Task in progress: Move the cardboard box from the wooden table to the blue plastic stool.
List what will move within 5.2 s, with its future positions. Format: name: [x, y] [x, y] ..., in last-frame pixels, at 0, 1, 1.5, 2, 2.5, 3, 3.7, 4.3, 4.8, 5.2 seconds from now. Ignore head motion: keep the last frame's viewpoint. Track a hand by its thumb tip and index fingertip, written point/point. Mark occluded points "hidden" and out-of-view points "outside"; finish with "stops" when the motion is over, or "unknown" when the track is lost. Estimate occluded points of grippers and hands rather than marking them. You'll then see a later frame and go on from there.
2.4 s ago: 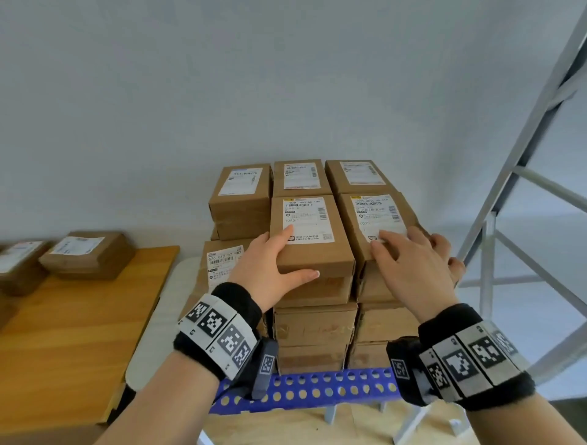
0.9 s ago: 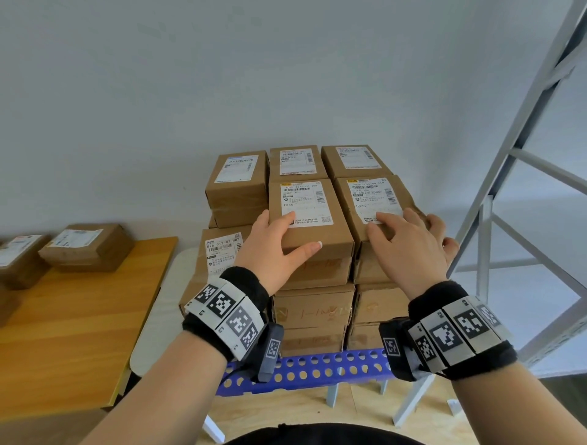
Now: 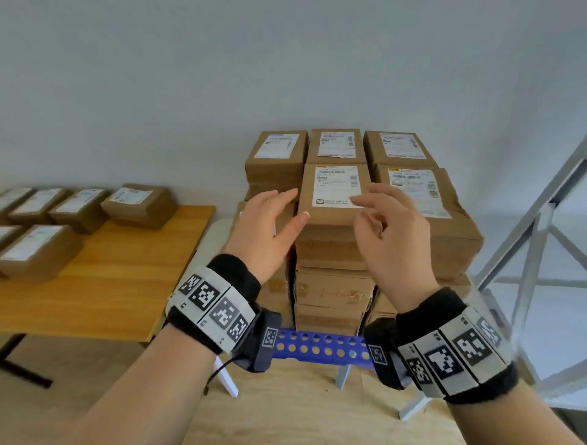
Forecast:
cardboard box with yellow-marked label: [139, 205] [139, 205] [139, 205] [130, 211] [95, 234] [22, 209] [235, 209] [260, 205] stops
left hand: [304, 210]/[297, 183] outside [54, 198]/[62, 188] [94, 212]/[96, 203] [74, 260]/[78, 230] outside [225, 246]/[215, 198] [246, 236]/[237, 193] [249, 232]/[239, 190] [259, 222]/[249, 181]
right hand: [362, 212]/[351, 194] [16, 225]/[12, 221] [105, 182]/[115, 175] [127, 208]/[154, 201] [95, 234]/[113, 240] [2, 224]/[33, 225] [225, 215]/[243, 200] [304, 208]/[312, 207] [303, 209]/[312, 208] [309, 205]/[320, 192]

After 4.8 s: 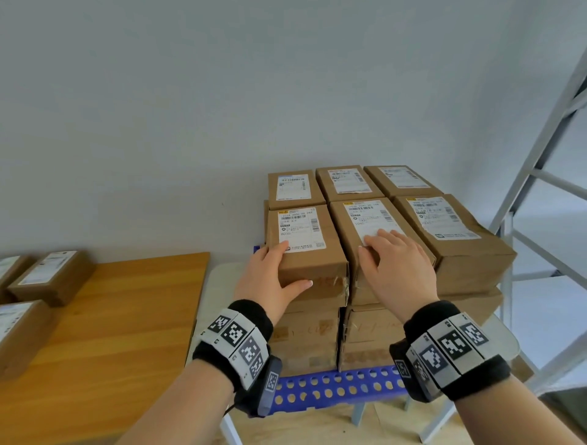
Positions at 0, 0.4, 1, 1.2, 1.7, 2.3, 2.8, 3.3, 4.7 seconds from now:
cardboard box with blue-marked label: [18, 336] [18, 336] [18, 336] [18, 336] [18, 336] [18, 336] [18, 336] [18, 336] [36, 335]
left hand: [310, 275]/[286, 235] [324, 264]/[302, 225] [348, 258]/[336, 230] [350, 259]/[339, 231] [350, 261]/[338, 232] [351, 261]/[337, 234] [294, 254]/[296, 234] [56, 339]/[68, 304] outside
right hand: [362, 246]/[362, 243] [370, 242]/[369, 228] [402, 240]/[408, 227] [402, 243]/[409, 229] [401, 244]/[407, 232] [403, 244]/[409, 229] [357, 252]/[347, 249] [126, 311]/[116, 313] outside/[3, 321]

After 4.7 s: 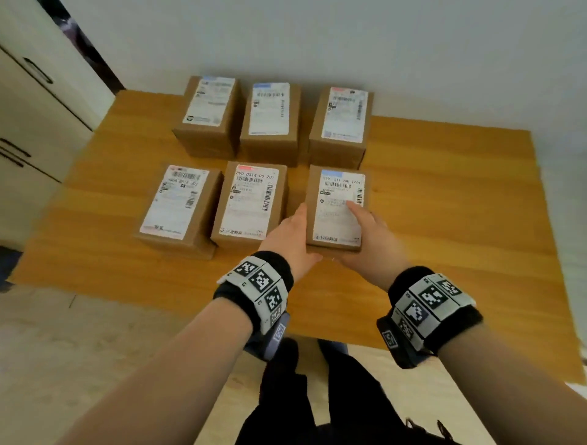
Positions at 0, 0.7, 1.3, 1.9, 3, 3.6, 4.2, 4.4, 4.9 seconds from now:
cardboard box with blue-marked label: [337, 209] outside hidden hidden hidden hidden hidden hidden hidden
left hand: [321, 253]/[306, 199] outside unknown
right hand: [332, 252]/[348, 199] outside unknown

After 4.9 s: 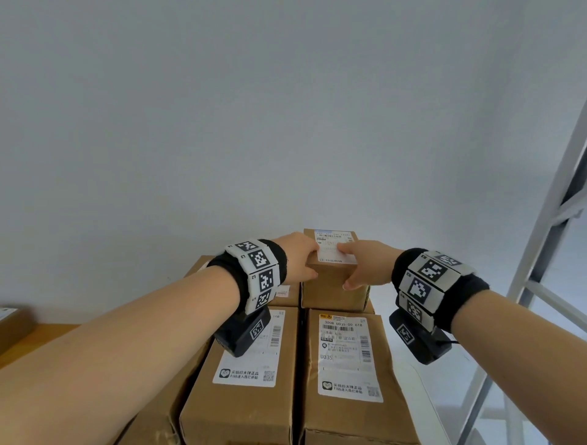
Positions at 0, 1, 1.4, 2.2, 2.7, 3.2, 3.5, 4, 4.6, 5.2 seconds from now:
cardboard box with red-marked label: hidden outside outside outside outside outside outside outside [105, 225] [231, 269]
left hand: [319, 271]/[312, 254] outside outside outside outside outside outside outside [66, 250]/[98, 192] [224, 274]/[229, 239]
right hand: [342, 283]/[341, 247] outside/[3, 324] outside outside outside outside outside outside [84, 258]/[123, 197] [245, 256]/[248, 228]

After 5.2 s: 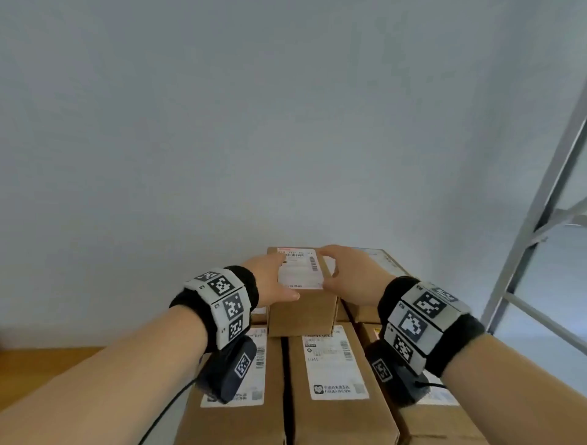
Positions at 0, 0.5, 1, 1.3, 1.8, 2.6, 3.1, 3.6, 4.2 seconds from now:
cardboard box with blue-marked label: [381, 266] [374, 282] [375, 283] [376, 283] [373, 282] [374, 283] [382, 276] stops
cardboard box with red-marked label: [300, 288] [320, 285] [325, 281] [325, 280] [323, 280] [326, 280] [327, 269] stops
left hand: [300, 293]/[291, 257] [324, 287]/[313, 258] [328, 284]/[322, 262] [339, 285]/[337, 264] [336, 283]/[336, 264] [339, 276]/[328, 262] [196, 282]/[200, 267] outside outside
right hand: [324, 276]/[316, 249] [386, 279]/[370, 277] [386, 283]/[369, 278] [383, 283]/[366, 278] [383, 282]/[363, 277] [369, 274]/[363, 264] [238, 280]/[223, 259] outside outside

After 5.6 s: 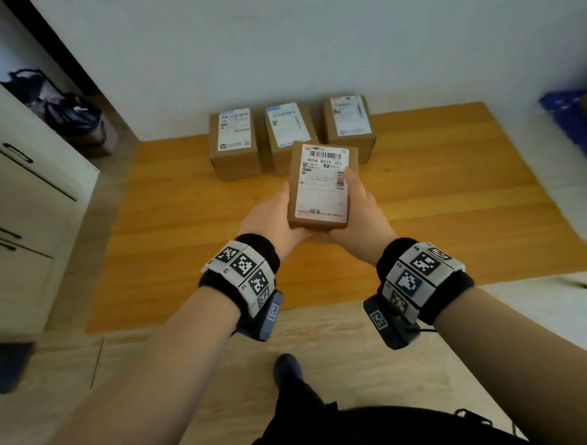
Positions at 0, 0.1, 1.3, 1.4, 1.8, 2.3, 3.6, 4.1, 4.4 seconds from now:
cardboard box with white barcode label: [323, 187] [349, 181] outside outside outside outside outside outside outside
left hand: [316, 228]/[302, 188] [345, 222]/[326, 174] outside outside outside outside outside outside outside
right hand: [318, 229]/[341, 168] [347, 225]/[371, 159] outside outside outside outside outside outside outside

